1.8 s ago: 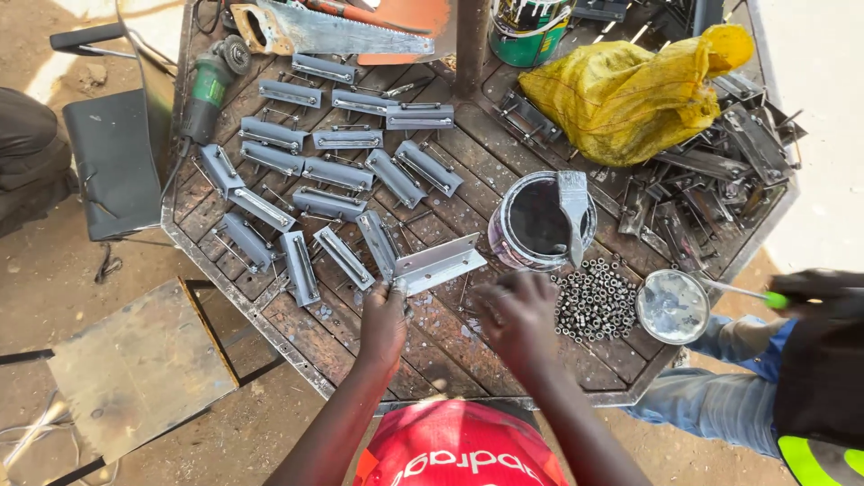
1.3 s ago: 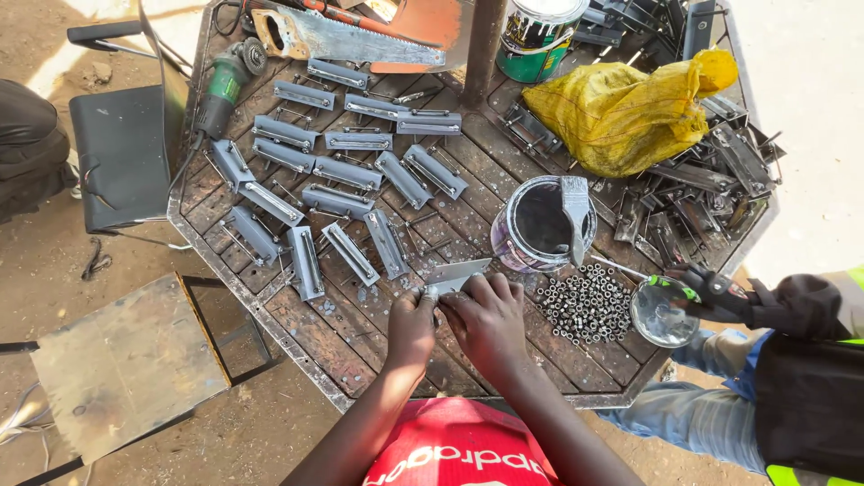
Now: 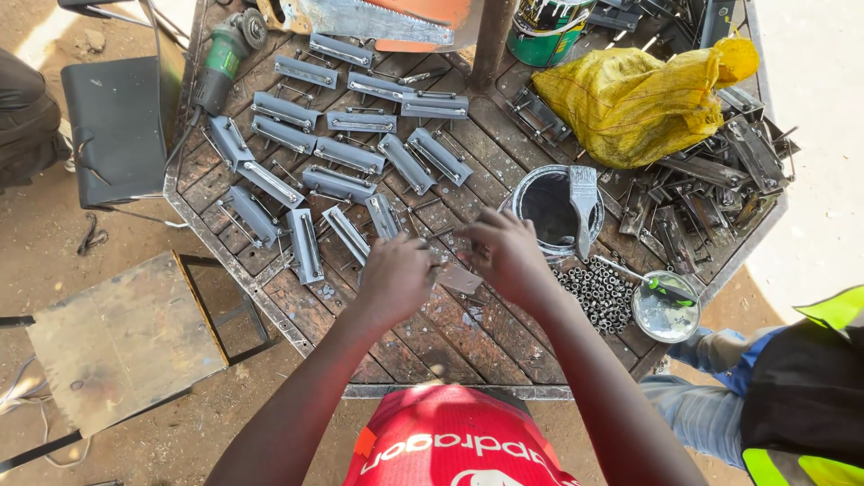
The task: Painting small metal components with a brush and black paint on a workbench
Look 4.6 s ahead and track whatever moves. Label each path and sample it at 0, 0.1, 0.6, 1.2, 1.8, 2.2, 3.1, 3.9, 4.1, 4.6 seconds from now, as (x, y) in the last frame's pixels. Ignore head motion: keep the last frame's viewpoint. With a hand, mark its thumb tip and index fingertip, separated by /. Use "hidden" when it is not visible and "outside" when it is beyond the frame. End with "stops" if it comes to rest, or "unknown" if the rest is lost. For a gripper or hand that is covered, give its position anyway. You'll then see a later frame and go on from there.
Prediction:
grey painted angle bracket: (452, 275) (435, 273) (392, 256) (374, 233) (362, 247) (392, 250) (427, 275) (438, 299) (442, 307) (414, 341)
painted clamp strip with two bolts: hidden hidden (451, 248) (440, 243) (448, 243) (467, 237) (459, 274) (458, 291) (457, 297) (429, 315)
left hand: (435, 270)/(432, 274) (422, 271)/(419, 274) (363, 269)/(361, 270) (343, 247)/(344, 252) (328, 256)/(328, 262) (356, 255)/(361, 258) (387, 263)/(393, 263) (407, 279)/(410, 284) (407, 287)/(410, 291) (401, 316)/(411, 317)
right hand: (461, 255)/(459, 240) (472, 242)/(470, 225) (451, 265)/(454, 262) (449, 254)/(450, 257) (458, 254)/(451, 243) (471, 256)/(464, 246) (469, 302)/(464, 290) (460, 311)/(474, 303) (460, 306)/(474, 299) (440, 319)/(434, 305)

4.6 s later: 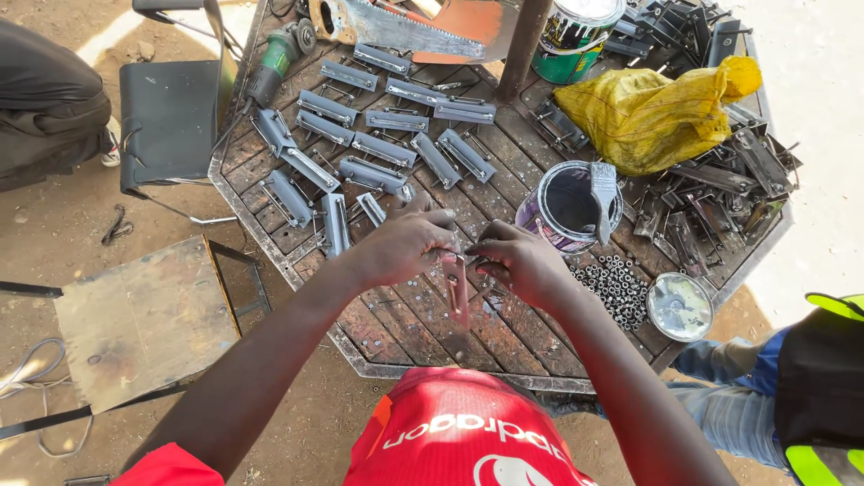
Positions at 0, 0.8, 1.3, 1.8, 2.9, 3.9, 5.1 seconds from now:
paintbrush: (603, 198) (603, 198) (603, 198) (603, 198) (629, 161) (603, 195) (554, 228)
grey painted angle bracket: (455, 286) (468, 246) (459, 257) (458, 234) (463, 204) (457, 204) (484, 229)
painted clamp strip with two bolts: (459, 283) (459, 285) (459, 286) (489, 267) stops
left hand: (446, 258)/(455, 260) (470, 255)/(481, 271) (469, 254)/(471, 287) (449, 254)/(433, 271) (468, 203)/(425, 222) (464, 198)/(416, 208) (495, 226)/(441, 217)
right hand: (478, 269)/(473, 257) (475, 258)/(478, 250) (467, 269)/(468, 263) (506, 248)/(508, 247) (637, 163)/(642, 159) (606, 192)/(606, 190) (571, 235)/(563, 225)

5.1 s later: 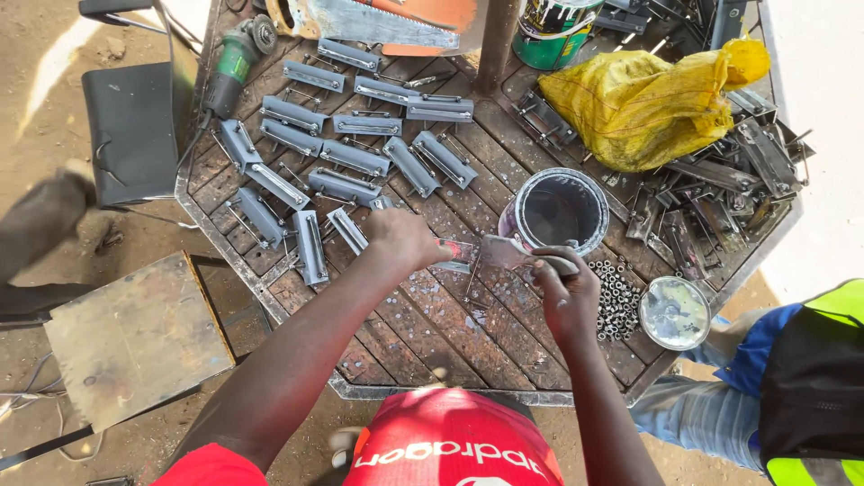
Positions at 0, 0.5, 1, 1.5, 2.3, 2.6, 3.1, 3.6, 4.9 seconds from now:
paintbrush: (524, 257) (516, 258) (512, 252) (561, 263) (524, 207) (491, 228) (477, 219) (508, 206) (583, 207)
grey painted angle bracket: (451, 255) (448, 260) (454, 261) (436, 255) (412, 284) (409, 278) (409, 280) (414, 274) (430, 279)
left hand: (461, 255)/(407, 242) (461, 258)/(410, 244) (463, 260)/(410, 247) (420, 244)/(401, 269) (389, 259)/(400, 291) (384, 254)/(400, 288) (384, 257)/(398, 288) (390, 254)/(399, 289) (398, 271)/(413, 310)
right hand: (540, 266)/(533, 255) (531, 267)/(523, 259) (526, 267)/(522, 255) (594, 262)/(584, 272) (562, 189)/(548, 206) (519, 208)/(508, 225) (498, 203)/(493, 221) (543, 193)/(529, 202) (470, 286)/(480, 280)

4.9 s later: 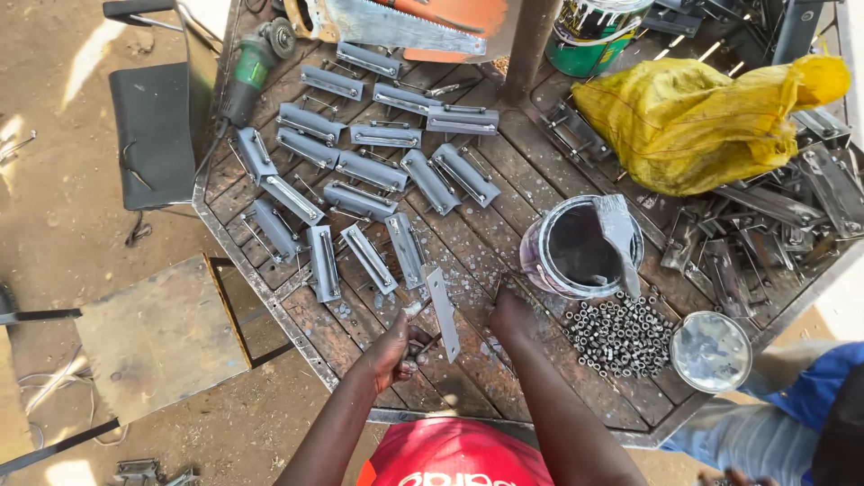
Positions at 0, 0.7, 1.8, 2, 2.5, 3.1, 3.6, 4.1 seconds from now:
grey painted angle bracket: (443, 313) (456, 331) (465, 355) (462, 355) (455, 365) (457, 357) stops
painted clamp strip with two bolts: (499, 297) (488, 346) (481, 400) (473, 407) (461, 415) (459, 400) stops
left hand: (409, 304)/(424, 344) (418, 318)/(448, 363) (437, 343)/(457, 387) (433, 344)/(456, 384) (425, 341)/(452, 380) (429, 338)/(459, 377) (423, 334)/(458, 374) (420, 334)/(458, 374)
right hand: (487, 313)/(498, 306) (503, 349)/(497, 345) (501, 389)/(492, 384) (495, 392)/(485, 387) (484, 393)/(477, 392) (485, 389)/(480, 388) (488, 388)/(484, 384) (484, 390)/(476, 388)

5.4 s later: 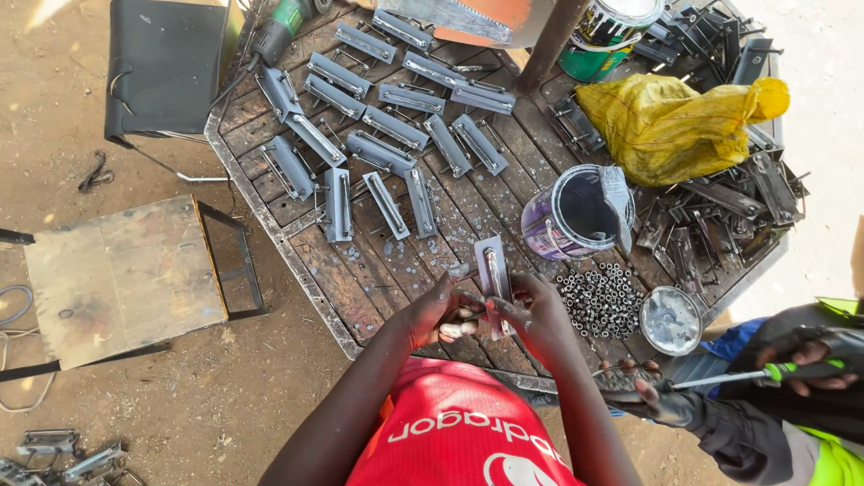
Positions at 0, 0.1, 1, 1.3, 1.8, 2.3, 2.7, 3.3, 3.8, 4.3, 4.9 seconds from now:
grey painted angle bracket: (494, 285) (486, 286) (526, 124) (519, 137) stops
painted clamp strip with two bolts: (495, 279) (487, 279) (525, 119) (515, 135) (523, 139) stops
bare metal angle bracket: (655, 225) (655, 225) (655, 225) (655, 225) (655, 225) (655, 225) (660, 242) (662, 233) (574, 228) (488, 261) (440, 266)
dark clamp strip with two bolts: hidden hidden hidden hidden hidden hidden hidden (642, 247) (545, 241) (479, 265) (438, 274)
left hand: (461, 267)/(479, 311) (454, 264)/(471, 311) (403, 238)/(410, 250) (419, 228)/(421, 244) (443, 241)/(447, 253) (472, 279)/(470, 296) (455, 293)/(459, 306) (505, 281)/(496, 298) (565, 231)/(556, 231) (485, 249)/(482, 267) (440, 263)/(441, 257)
right hand: (486, 304)/(504, 285) (482, 306)/(498, 288) (526, 136)/(541, 132) (522, 148)/(531, 145) (495, 226)/(494, 211) (693, 197)/(695, 197) (641, 216)/(665, 233) (669, 224)/(647, 235) (563, 266)/(592, 229) (495, 267)/(496, 269) (476, 282)/(492, 259)

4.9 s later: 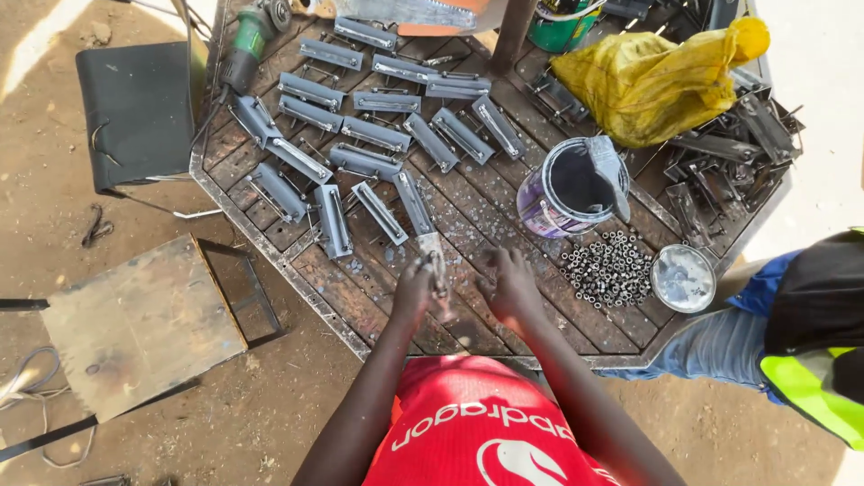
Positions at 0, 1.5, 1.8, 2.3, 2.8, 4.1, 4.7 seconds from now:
paintbrush: (610, 174) (610, 174) (611, 176) (628, 156) (589, 175) (621, 174) (614, 177)
bare metal angle bracket: (436, 274) (498, 270) (485, 251) (467, 207) (481, 192) (488, 185) (481, 199)
dark clamp strip with two bolts: (439, 277) hidden (490, 302) stops
left hand: (435, 272)/(436, 264) (477, 290)/(480, 289) (466, 277)/(473, 275) (455, 232)/(458, 233) (467, 212)/(474, 211) (469, 208)/(475, 210) (459, 218)/(465, 223)
right hand: (474, 284)/(486, 258) (530, 243)/(530, 244) (616, 211)/(644, 206) (633, 157)/(649, 151) (590, 173)/(588, 159) (639, 163)/(638, 161) (641, 170)/(637, 172)

